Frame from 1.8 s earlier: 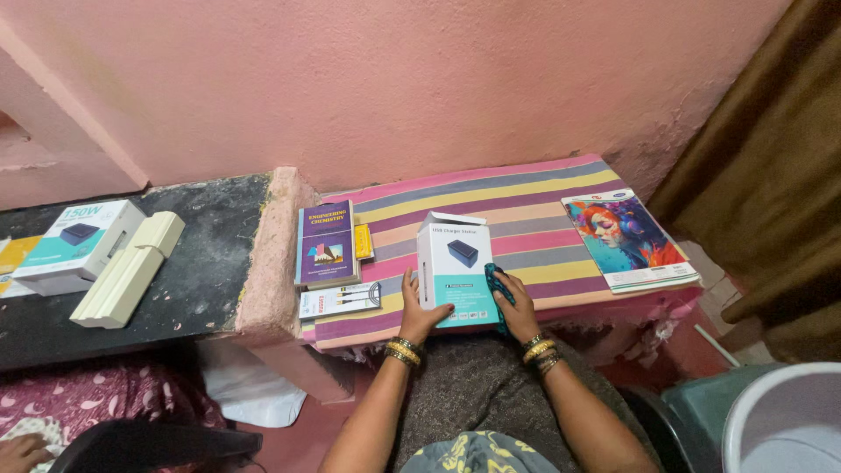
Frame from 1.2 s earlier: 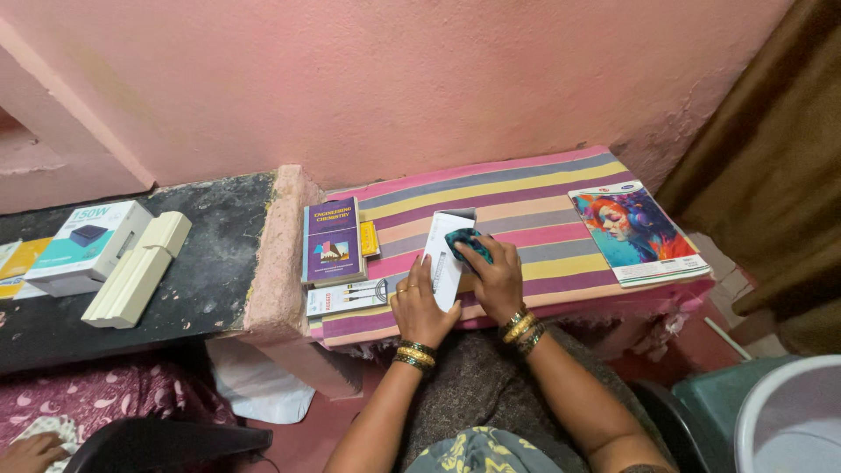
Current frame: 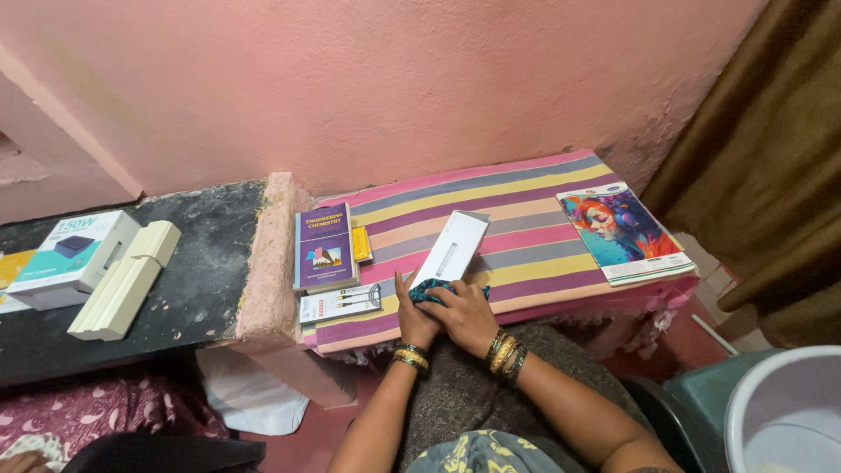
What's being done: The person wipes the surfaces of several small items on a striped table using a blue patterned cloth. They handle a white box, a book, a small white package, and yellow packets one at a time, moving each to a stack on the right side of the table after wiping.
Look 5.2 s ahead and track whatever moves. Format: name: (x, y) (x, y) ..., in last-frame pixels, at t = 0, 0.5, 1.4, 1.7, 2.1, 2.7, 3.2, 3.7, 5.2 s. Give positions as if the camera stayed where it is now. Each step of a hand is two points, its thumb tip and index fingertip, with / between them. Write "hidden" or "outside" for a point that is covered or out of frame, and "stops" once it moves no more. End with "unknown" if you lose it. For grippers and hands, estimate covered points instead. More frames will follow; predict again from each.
white and teal charger box: (449, 255) (444, 256) (446, 255) (442, 266) (452, 269) (448, 269) (445, 267) (442, 271) (450, 256)
blue patterned cloth: (432, 289) (437, 254) (437, 279) (481, 300) (492, 265) (472, 252) (482, 232) (446, 226) (471, 308)
left hand: (445, 299)/(395, 271) (452, 303)/(409, 275) (448, 302)/(412, 274) (446, 316)/(438, 281) (458, 314)/(408, 268) (456, 314)/(398, 273) (452, 308)/(407, 274) (442, 305)/(409, 274) (445, 299)/(419, 269)
right hand: (437, 313)/(422, 303) (441, 272)/(432, 261) (443, 302)/(431, 287) (481, 301)/(476, 285) (492, 277)/(489, 260) (471, 265)/(461, 254) (463, 232)/(456, 225) (434, 231)/(426, 228) (467, 315)/(468, 287)

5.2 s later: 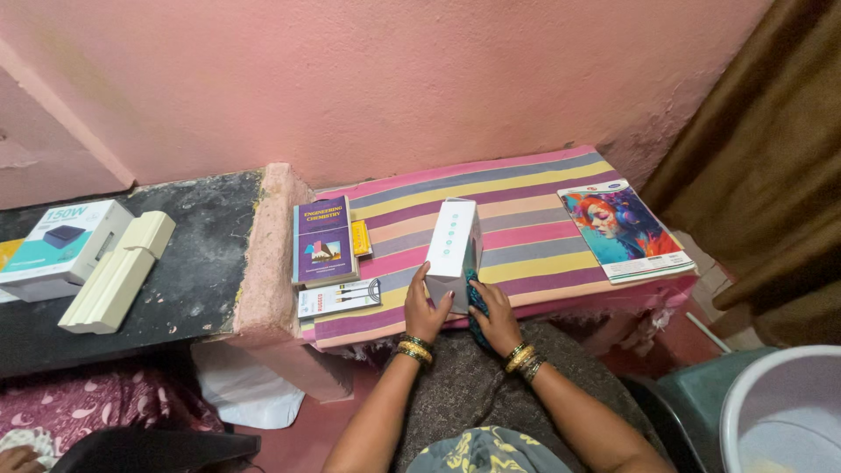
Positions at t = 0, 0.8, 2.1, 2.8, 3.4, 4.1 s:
white and teal charger box: (455, 250) (453, 245) (448, 246) (436, 253) (446, 259) (459, 253)
blue patterned cloth: (474, 302) (442, 253) (484, 309) (506, 253) (496, 247) (519, 249)
left hand: (450, 293)/(424, 263) (450, 295)/(418, 260) (450, 296)/(420, 259) (448, 296)/(397, 263) (427, 273)/(388, 248) (448, 251)/(444, 237)
right hand: (470, 309)/(472, 281) (449, 263)/(437, 257) (479, 276)/(478, 260) (507, 254)/(510, 234) (493, 260)/(491, 241) (522, 243)/(532, 224)

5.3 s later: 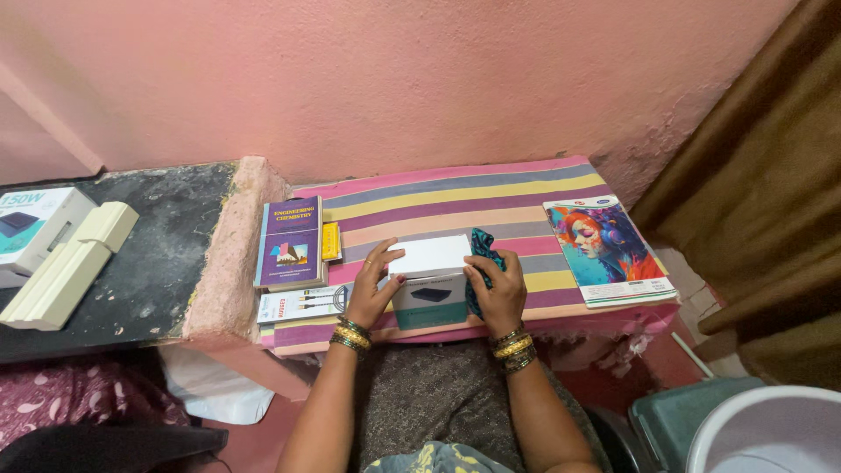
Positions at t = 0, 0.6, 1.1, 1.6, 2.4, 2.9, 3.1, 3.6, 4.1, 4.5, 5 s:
white and teal charger box: (430, 276) (430, 279) (382, 248) (420, 244) (609, 219) (613, 228) (613, 230) (613, 233) (601, 220) stops
blue patterned cloth: (481, 260) (481, 260) (499, 295) (473, 320) (608, 281) (615, 287) (617, 290) (627, 300) (600, 284) (589, 294) (434, 283)
left hand: (403, 276)/(403, 251) (405, 280)/(401, 256) (346, 249)/(325, 244) (386, 264)/(343, 250) (381, 305)/(375, 289) (381, 304)/(376, 290) (381, 305)/(377, 290) (383, 306)/(381, 291) (382, 307)/(378, 292) (380, 306)/(377, 292) (325, 284)/(307, 270)
right hand: (466, 268)/(470, 258) (467, 271)/(469, 263) (491, 263)/(498, 266) (461, 282)/(447, 281) (624, 240)/(606, 249) (631, 244)/(625, 270) (625, 247)/(638, 276) (625, 277)/(656, 262) (601, 259)/(628, 259) (586, 268)/(604, 276) (421, 298)/(433, 275)

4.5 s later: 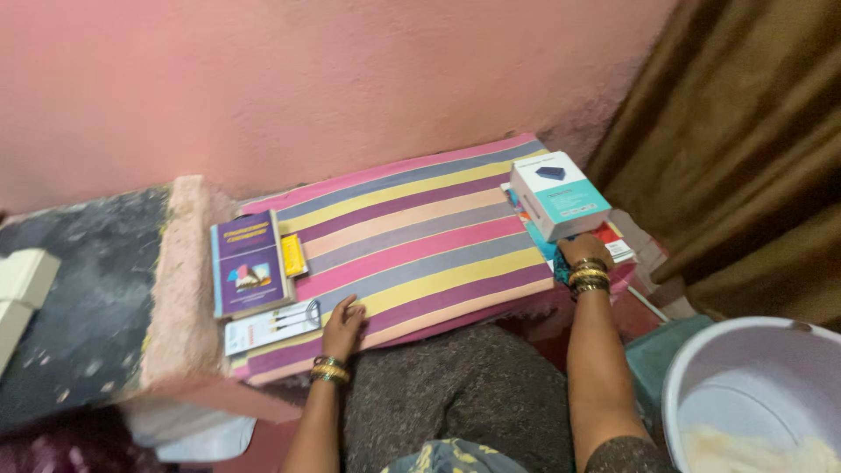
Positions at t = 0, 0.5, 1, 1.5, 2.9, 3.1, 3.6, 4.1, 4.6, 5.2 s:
blue patterned cloth: (561, 265) (412, 279) (412, 276) (413, 276) (372, 285) (381, 264) (447, 248) (465, 250) (465, 246) (386, 307)
purple chemistry book: (250, 263) (250, 263) (247, 261) (224, 243) (402, 294) (402, 298) (403, 293) (401, 285) (406, 289) (408, 282)
left hand: (361, 310)/(355, 296) (300, 298)/(278, 286) (288, 293)/(265, 273) (211, 260)/(213, 248) (380, 319)/(360, 309) (381, 320)/(361, 309) (398, 325)/(368, 306) (419, 309)/(424, 290) (363, 315)/(368, 300) (359, 323)/(371, 301)
right hand: (555, 242)/(572, 247) (401, 296)/(410, 271) (406, 290)/(412, 272) (408, 289)/(413, 272) (377, 301)/(370, 284) (381, 278)/(376, 262) (443, 254)/(447, 245) (462, 255)/(468, 245) (464, 254)/(472, 235) (387, 326)/(378, 313)

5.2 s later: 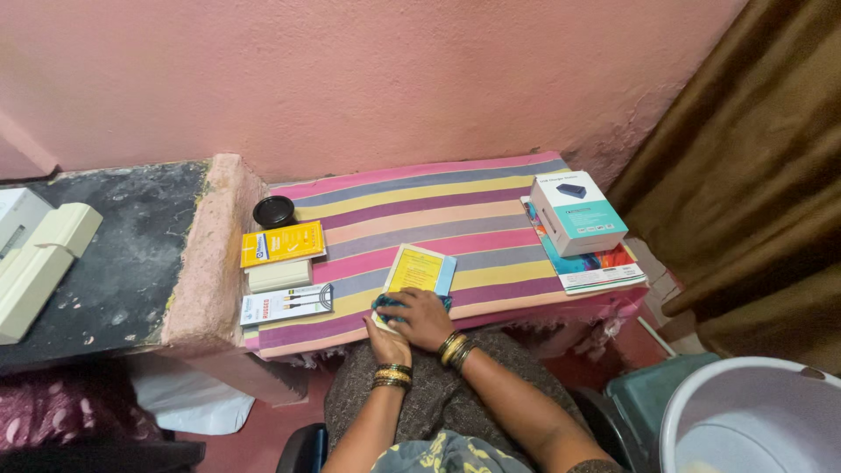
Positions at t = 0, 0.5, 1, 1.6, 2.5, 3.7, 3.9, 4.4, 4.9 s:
blue patterned cloth: (392, 306) (395, 262) (449, 251) (452, 361) (473, 333) (604, 260) (604, 257) (536, 277) (435, 271)
purple chemistry book: (415, 285) (412, 296) (410, 297) (415, 295) (459, 281) (590, 205) (589, 203) (574, 207) (574, 207)
left hand: (363, 319)/(377, 300) (359, 318)/(377, 300) (387, 313)/(378, 301) (439, 321)/(430, 293) (380, 318)/(378, 311) (386, 319)/(383, 311) (387, 319)/(384, 309) (388, 319)/(383, 312) (339, 313)/(329, 288)
right hand: (390, 325)/(383, 312) (392, 271)/(389, 262) (448, 253)/(448, 247) (443, 318)/(435, 318) (480, 302)/(475, 302) (601, 223)/(593, 231) (601, 220)/(596, 225) (536, 240)/(532, 256) (423, 289)/(427, 270)

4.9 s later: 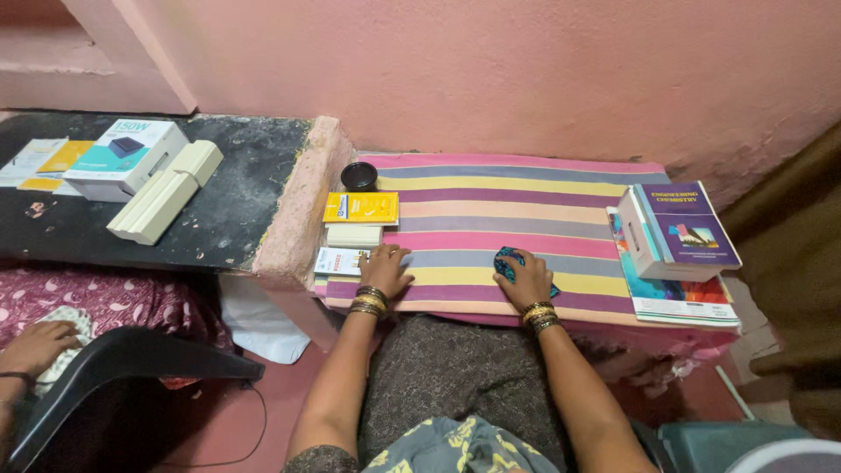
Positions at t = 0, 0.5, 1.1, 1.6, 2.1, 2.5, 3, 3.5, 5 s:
blue patterned cloth: (509, 264) (508, 264) (520, 267) (442, 275) (515, 280) (517, 280) (518, 275) (519, 280) (519, 286)
slim white cable package: (352, 261) (395, 267) (445, 272) (452, 274) (454, 271) (458, 266) (463, 303) (450, 276) (452, 256)
left hand: (409, 280)/(405, 254) (436, 280)/(442, 247) (423, 299)/(411, 251) (432, 305)/(410, 252) (431, 299)/(415, 261) (436, 282)/(423, 269) (436, 322)/(436, 271) (428, 305)/(424, 255) (425, 265)/(415, 250)
right hand: (493, 279)/(501, 262) (496, 275)/(504, 260) (516, 261)/(522, 249) (437, 285)/(434, 275) (518, 270)/(523, 264) (520, 268)/(526, 261) stops

